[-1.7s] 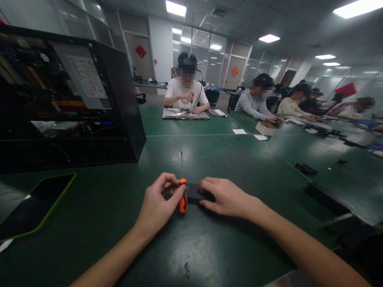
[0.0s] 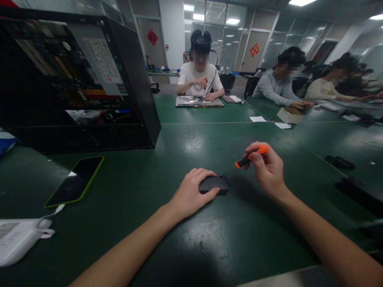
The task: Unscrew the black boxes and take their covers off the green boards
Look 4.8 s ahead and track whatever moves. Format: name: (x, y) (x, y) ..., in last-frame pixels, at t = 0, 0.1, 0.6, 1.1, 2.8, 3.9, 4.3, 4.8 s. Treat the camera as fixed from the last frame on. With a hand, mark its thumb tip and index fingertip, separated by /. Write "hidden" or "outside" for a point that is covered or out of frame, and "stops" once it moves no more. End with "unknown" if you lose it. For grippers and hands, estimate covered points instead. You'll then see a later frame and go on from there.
orange-handled screwdriver: (239, 163) (237, 162) (223, 161) (222, 168) (240, 177) (247, 170) (247, 170) (239, 173)
black box with green board: (214, 187) (214, 187) (212, 187) (211, 188) (205, 189) stops
flat black box cover: (214, 183) (214, 183) (212, 184) (211, 185) (205, 186) stops
left hand: (217, 189)/(218, 178) (217, 190)/(218, 178) (210, 192)/(211, 178) (206, 192)/(208, 178) (200, 195)/(205, 181) (220, 195)/(219, 181) stops
right hand: (250, 153)/(246, 152) (244, 151)/(242, 147) (219, 158)/(216, 159) (225, 165)/(221, 166) (245, 178)/(241, 176) (249, 171)/(246, 173) (248, 171)/(246, 172) (241, 174)/(239, 175)

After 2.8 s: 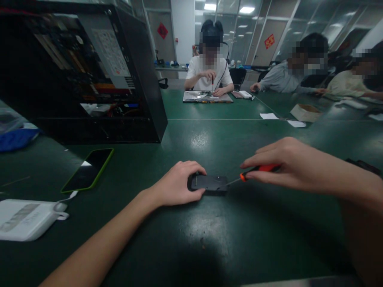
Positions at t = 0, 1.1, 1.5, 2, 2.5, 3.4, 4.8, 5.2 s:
orange-handled screwdriver: (245, 176) (253, 170) (253, 170) (244, 172) (231, 178) (225, 178) (242, 177) (228, 179)
black box with green board: (208, 186) (211, 186) (212, 186) (211, 186) (208, 186) (209, 174) stops
flat black box cover: (208, 183) (211, 183) (212, 184) (211, 184) (208, 183) (209, 171) stops
left hand: (203, 191)/(208, 178) (223, 193)/(223, 179) (223, 193)/(222, 178) (223, 193)/(222, 180) (211, 193)/(213, 176) (209, 181)/(208, 166) stops
right hand: (251, 177)/(246, 175) (255, 170)/(252, 172) (255, 170)/(252, 171) (247, 173)/(244, 174) (232, 183)/(232, 182) (226, 183)/(225, 183) (242, 182)/(246, 183) (228, 185)/(229, 184)

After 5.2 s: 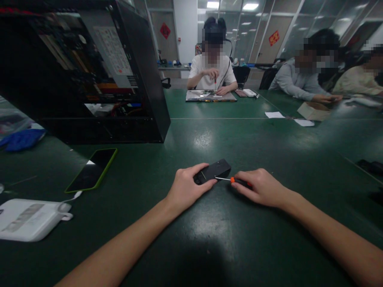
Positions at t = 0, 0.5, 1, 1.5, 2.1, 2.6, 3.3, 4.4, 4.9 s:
orange-handled screwdriver: (233, 180) (249, 174) (242, 164) (239, 167) stops
black box with green board: (213, 173) (213, 174) (223, 187) (223, 187) (221, 188) (293, 163) (363, 169) (353, 172) (353, 172)
flat black box cover: (212, 171) (212, 172) (215, 169) (206, 173) (205, 174) (207, 175) (209, 176) (357, 165) (355, 165)
left hand: (214, 181)/(210, 165) (214, 182)/(211, 167) (216, 180)/(215, 169) (201, 166)/(203, 166) (196, 163)/(198, 165) (205, 173)/(205, 170) (205, 170)/(206, 172) (224, 197)/(230, 182) (221, 192)/(227, 181)
right hand: (233, 186)/(234, 186) (251, 180)/(250, 179) (245, 168)/(244, 166) (242, 171)/(241, 169) (226, 202)/(215, 178) (297, 168)/(298, 152) (333, 151)/(338, 149) (357, 159)/(358, 156) (353, 161)/(352, 160)

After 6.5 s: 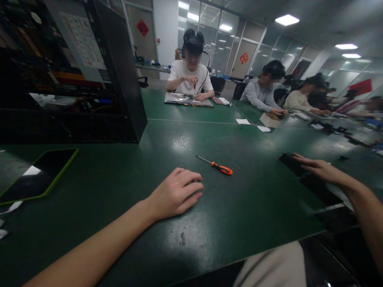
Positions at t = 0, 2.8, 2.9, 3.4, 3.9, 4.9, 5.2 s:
orange-handled screwdriver: (214, 164) (214, 165) (215, 165) (231, 153) (221, 157) (219, 159) (217, 160)
black box with cover: (318, 191) (318, 191) (197, 180) (201, 181) stops
right hand: (301, 165)/(291, 159) (216, 170)/(213, 163) (217, 169)/(213, 164) (226, 139)/(232, 130) (220, 140)/(223, 139) (218, 143)/(221, 140) (216, 145)/(216, 139)

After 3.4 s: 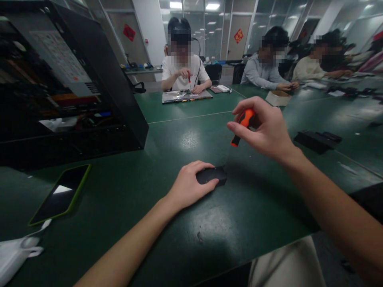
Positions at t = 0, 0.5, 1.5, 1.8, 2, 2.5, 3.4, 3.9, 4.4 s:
orange-handled screwdriver: (235, 143) (224, 150) (222, 153) (220, 153) (220, 152) (212, 151) (216, 153) (209, 161) (209, 162)
left hand: (217, 181)/(217, 170) (217, 183)/(216, 171) (217, 183)/(217, 171) (217, 183)/(217, 171) (217, 183)/(216, 170) (216, 184)/(212, 168) (211, 186)/(210, 172) stops
right hand: (227, 128)/(233, 118) (221, 131)/(223, 129) (219, 135)/(221, 131) (217, 137)/(216, 131) (220, 143)/(211, 138) (211, 152)/(205, 150) (219, 150)/(211, 150) (218, 160)/(214, 162) (218, 161)/(213, 163)

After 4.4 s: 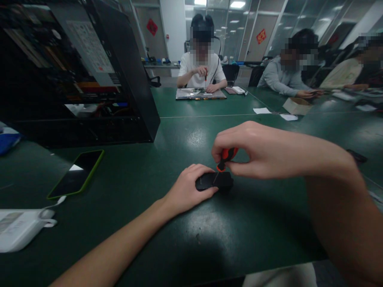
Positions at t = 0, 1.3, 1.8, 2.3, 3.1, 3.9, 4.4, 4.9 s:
orange-handled screwdriver: (221, 167) (219, 171) (218, 173) (249, 165) (249, 167) (248, 171) (249, 171) (252, 180)
right hand: (230, 166)/(224, 167) (219, 170)/(210, 172) (219, 177)/(210, 177) (252, 159)/(253, 167) (251, 167)/(250, 169) (246, 169)/(256, 170) (246, 170)/(260, 171) (247, 183)/(267, 183)

